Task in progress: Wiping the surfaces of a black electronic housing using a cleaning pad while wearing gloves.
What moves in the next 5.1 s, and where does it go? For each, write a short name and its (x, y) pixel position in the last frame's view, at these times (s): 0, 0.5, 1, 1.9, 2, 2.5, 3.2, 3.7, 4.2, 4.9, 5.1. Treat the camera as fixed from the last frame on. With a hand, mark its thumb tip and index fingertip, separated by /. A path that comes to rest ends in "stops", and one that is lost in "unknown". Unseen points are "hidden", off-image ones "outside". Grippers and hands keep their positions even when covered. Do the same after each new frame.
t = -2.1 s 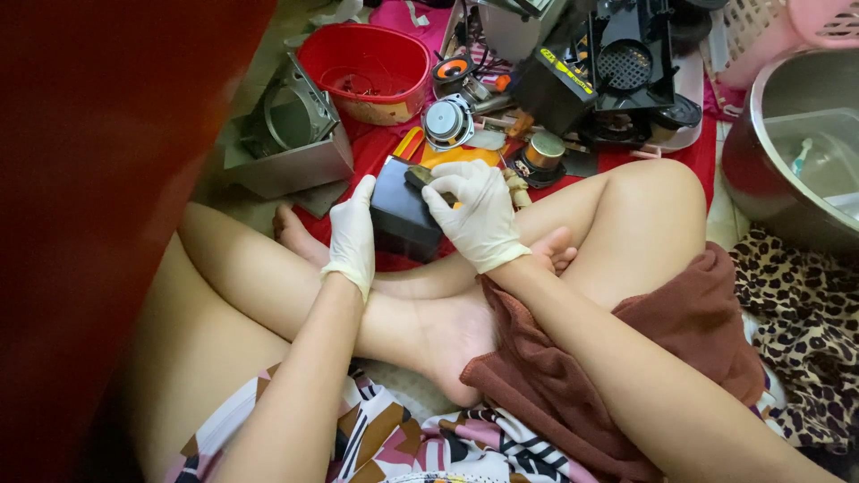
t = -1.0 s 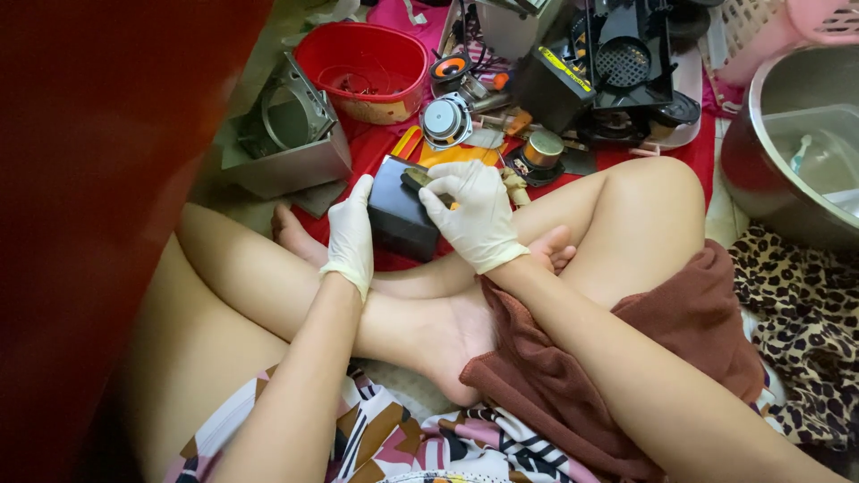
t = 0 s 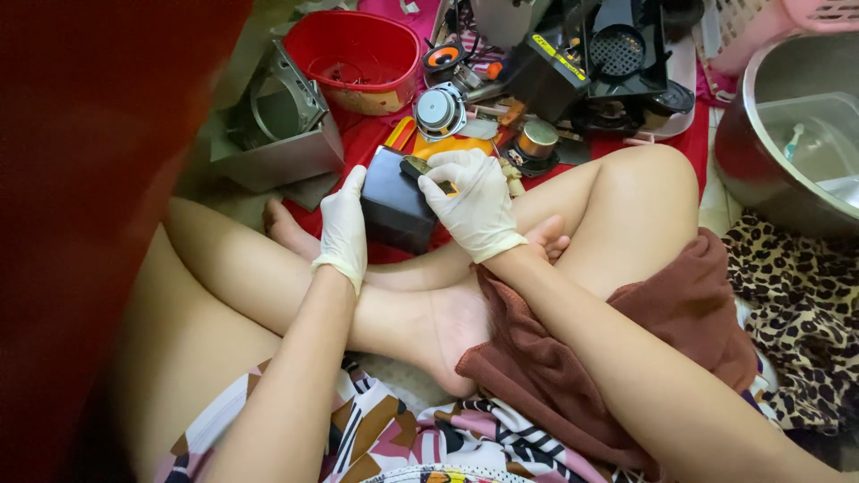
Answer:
black electronic housing: (396, 201) (398, 200) (416, 201) (412, 201) (413, 202) (400, 208) stops
small dark cleaning pad: (416, 169) (423, 165) (425, 150) (421, 161) (418, 159) (414, 174) (406, 181) (408, 179) (414, 176) (411, 183) (416, 178)
left hand: (367, 165)/(364, 176) (367, 165)/(363, 177) (397, 170)/(392, 179) (385, 140)/(391, 156) (383, 138)/(394, 156) (364, 157)/(373, 179) stops
right hand: (416, 180)/(427, 185) (423, 175)/(432, 181) (423, 172)/(424, 154) (412, 181)/(421, 156) (411, 186)/(417, 160) (404, 188)/(413, 179) (399, 191)/(405, 189) (399, 186)/(410, 188) (406, 183)/(415, 185) (403, 191)/(410, 195) (412, 185)/(419, 188)

